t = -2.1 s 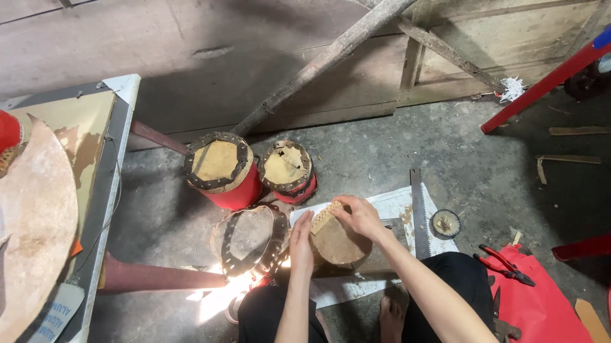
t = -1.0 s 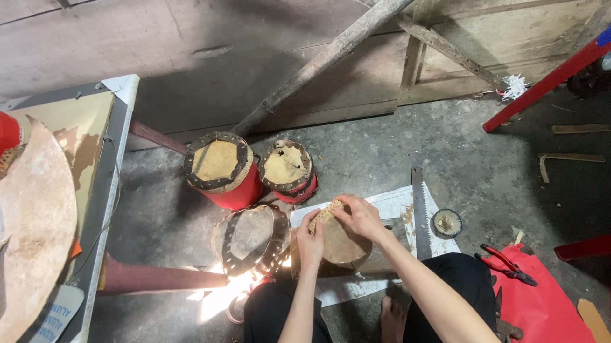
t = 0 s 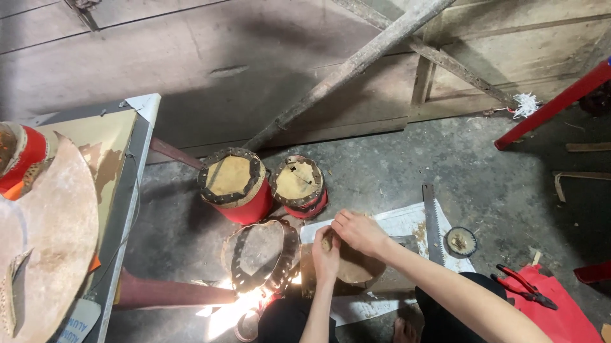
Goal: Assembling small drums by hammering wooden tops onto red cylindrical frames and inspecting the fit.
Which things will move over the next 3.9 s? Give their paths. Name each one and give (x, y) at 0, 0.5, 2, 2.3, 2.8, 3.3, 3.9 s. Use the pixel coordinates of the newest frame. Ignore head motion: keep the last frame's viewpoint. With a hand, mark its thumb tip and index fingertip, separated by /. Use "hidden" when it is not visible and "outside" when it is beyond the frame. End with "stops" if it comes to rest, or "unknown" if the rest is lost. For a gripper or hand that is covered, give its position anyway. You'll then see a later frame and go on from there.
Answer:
left hand: (338, 237)/(334, 226) (337, 236)/(334, 224) (301, 248)/(299, 241) (299, 257)/(295, 251) (310, 285)/(309, 277) (342, 317)/(345, 311) (358, 342)/(359, 330)
right hand: (341, 230)/(340, 227) (354, 219)/(347, 209) (476, 249)/(477, 231) outside/(567, 331) outside outside (580, 305)/(591, 295)

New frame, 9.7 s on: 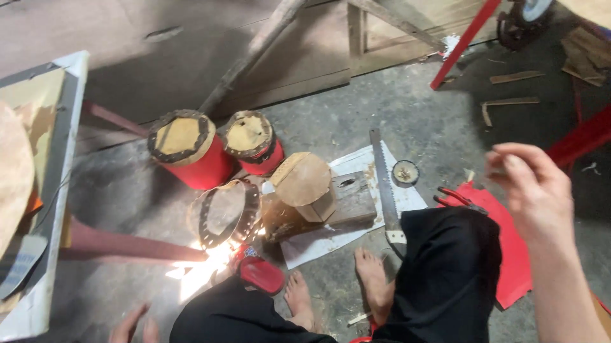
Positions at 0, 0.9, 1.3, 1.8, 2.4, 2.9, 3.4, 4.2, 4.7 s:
wooden drum frame with round top: (305, 186) (304, 183) (305, 183) (300, 183) (297, 191) (301, 191) (305, 189) (318, 102) (336, 97)
perforated tan strip: (285, 169) (285, 167) (286, 169) (281, 167) (277, 179) (281, 177) (287, 175) (297, 84) (323, 82)
left hand: (163, 333)/(145, 309) (306, 219)/(256, 180) (315, 211)/(275, 177) (308, 204)/(268, 173) (309, 216)/(263, 187) (313, 211)/(272, 183) (317, 209)/(276, 184) (329, 126)/(288, 89) (343, 110)/(316, 87)
right hand: (507, 161)/(501, 148) (324, 205)/(326, 154) (322, 205)/(327, 157) (315, 205)/(320, 165) (311, 210)/(312, 166) (320, 213)/(320, 175) (321, 211)/(321, 171) (329, 130)/(342, 90) (338, 108)/(355, 81)

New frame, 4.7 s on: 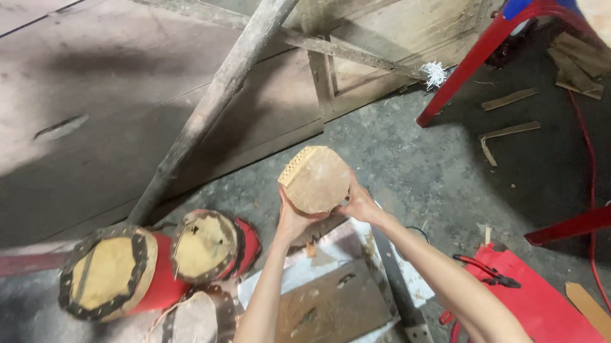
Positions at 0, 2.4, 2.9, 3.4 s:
perforated tan strip: (297, 165) (288, 156) stops
right hand: (324, 209)/(339, 163) outside outside outside

